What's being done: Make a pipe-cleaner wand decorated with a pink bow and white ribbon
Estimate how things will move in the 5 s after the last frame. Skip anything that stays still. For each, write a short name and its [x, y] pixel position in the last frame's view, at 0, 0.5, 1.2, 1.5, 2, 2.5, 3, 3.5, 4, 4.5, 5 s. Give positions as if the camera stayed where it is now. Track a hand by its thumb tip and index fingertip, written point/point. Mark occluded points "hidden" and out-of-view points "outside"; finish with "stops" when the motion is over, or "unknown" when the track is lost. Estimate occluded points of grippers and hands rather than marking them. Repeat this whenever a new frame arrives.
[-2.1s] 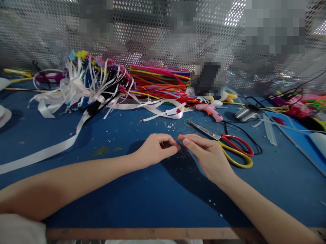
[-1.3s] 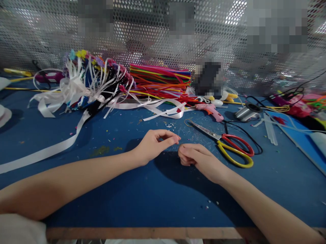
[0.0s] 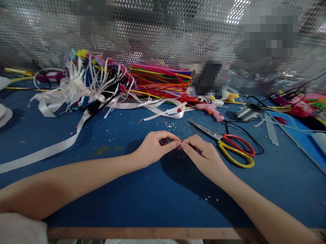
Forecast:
thin clear thread: [181, 142] [178, 139] [178, 136] [178, 138] [178, 137] [179, 137] [179, 139] [182, 140] stops
left hand: [180, 142]/[180, 144] [173, 137]/[173, 139] [166, 138]/[171, 137] [164, 141]/[169, 141] [163, 141]/[167, 142] [165, 141]/[169, 141] [164, 141]/[166, 146] [181, 137]/[180, 143] [182, 139]/[181, 145] stops
right hand: [182, 144]/[180, 152] [183, 140]/[180, 142] [185, 135]/[182, 136] [183, 137]/[182, 138] [182, 137]/[181, 138] [183, 137]/[183, 138] [183, 137]/[182, 138] [191, 142]/[189, 142] [188, 146]/[186, 146] [187, 145]/[184, 147] [186, 145]/[180, 146]

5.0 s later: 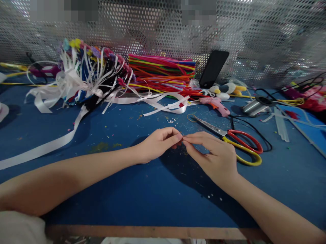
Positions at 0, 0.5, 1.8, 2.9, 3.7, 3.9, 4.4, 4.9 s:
thin clear thread: [183, 139] [183, 139] [195, 137] [188, 138] [185, 137] [183, 137] [192, 133] [185, 141]
left hand: [184, 136]/[181, 142] [181, 132]/[177, 140] [192, 169]/[197, 192] [181, 138]/[185, 138] [178, 134]/[180, 138] [178, 135]/[180, 138] [180, 140]/[178, 144] [181, 141]/[182, 142]
right hand: [188, 142]/[182, 143] [188, 141]/[186, 142] [205, 122]/[206, 125] [191, 141]/[189, 142] [201, 131]/[193, 143] [187, 137]/[185, 140] [204, 123]/[202, 125] [188, 140]/[186, 144]

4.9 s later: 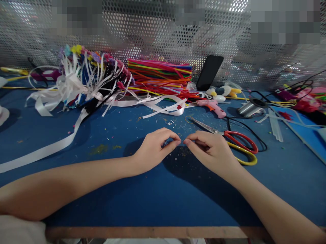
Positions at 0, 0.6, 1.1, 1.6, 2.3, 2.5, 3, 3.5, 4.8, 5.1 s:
thin clear thread: [182, 142] [181, 144] [179, 147] [183, 145] [179, 137] [179, 135] [177, 134] [181, 132] [190, 129] [192, 128]
left hand: [178, 142]/[180, 143] [177, 144]/[176, 147] [178, 143]/[177, 146] [183, 144]/[181, 146] [170, 134]/[166, 136] [170, 132]/[165, 136] [169, 127]/[166, 135] [170, 123]/[170, 135] [173, 132]/[178, 132] [174, 132]/[177, 132]
right hand: [185, 141]/[184, 145] [188, 141]/[185, 149] [175, 154]/[173, 153] [180, 149]/[184, 155] [190, 132]/[193, 137] [209, 123]/[210, 128] [188, 138]/[183, 130] [192, 131]/[190, 131] [204, 123]/[204, 121] [206, 121]/[207, 119]

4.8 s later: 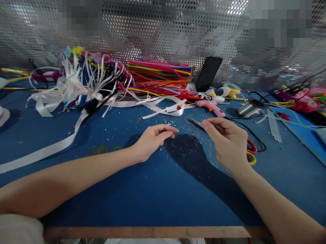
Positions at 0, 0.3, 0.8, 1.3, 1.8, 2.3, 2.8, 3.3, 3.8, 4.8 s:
thin clear thread: [190, 129] [191, 128] [191, 128] [195, 128] [194, 133] [200, 128] [202, 127] [204, 128] [204, 132] [194, 134]
left hand: [173, 132]/[178, 132] [174, 132]/[177, 133] [176, 132]/[176, 134] [178, 137]/[178, 140] [179, 147]/[171, 153] [177, 137]/[180, 144] [175, 139]/[178, 147] [178, 144]/[181, 154] [179, 151]/[183, 160] [188, 159]/[195, 142]
right hand: [203, 123]/[203, 121] [205, 121]/[206, 120] [207, 120]/[209, 120] [213, 115]/[215, 117] [209, 116]/[214, 118] [221, 111]/[225, 115] [227, 108]/[232, 110] [229, 108]/[235, 111] [226, 108]/[230, 111] [198, 127]/[193, 128]

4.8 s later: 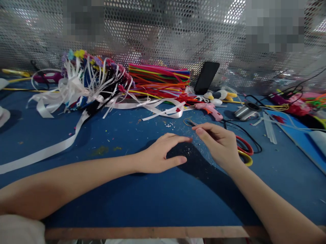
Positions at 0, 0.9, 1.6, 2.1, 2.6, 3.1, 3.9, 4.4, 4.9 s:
thin clear thread: [192, 136] [183, 133] [187, 139] [182, 143] [177, 141] [188, 142] [182, 144] stops
left hand: [186, 160]/[193, 143] [175, 137]/[178, 136] [176, 143]/[181, 142] [180, 144]/[182, 141] [175, 134]/[174, 130] [178, 139]/[177, 137] [175, 149]/[169, 153] [175, 151]/[169, 154] [174, 152]/[169, 155]
right hand: [197, 129]/[192, 130] [207, 127]/[207, 140] [193, 131]/[198, 130] [178, 143]/[188, 144] [182, 145]/[182, 142] [200, 143]/[198, 147] [191, 140]/[190, 140] [189, 142]/[187, 143] [188, 143]/[186, 144]

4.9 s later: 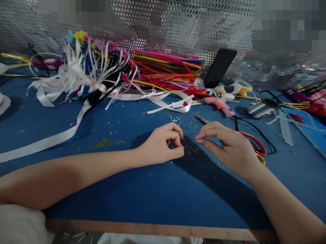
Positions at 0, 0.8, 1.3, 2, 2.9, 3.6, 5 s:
thin clear thread: [191, 143] [190, 143] [191, 144] [207, 134] [197, 141] [193, 143] [195, 139]
left hand: [182, 150]/[176, 152] [183, 149]/[177, 152] [187, 148]/[181, 151] [190, 145]/[185, 146] [188, 146]/[190, 144] [189, 145]/[188, 147] [190, 144]/[192, 139]
right hand: [199, 140]/[196, 141] [198, 141]/[196, 141] [197, 142]/[195, 142] [232, 116]/[233, 121] [205, 137]/[205, 132] [197, 143]/[197, 140] [195, 139]/[199, 136]

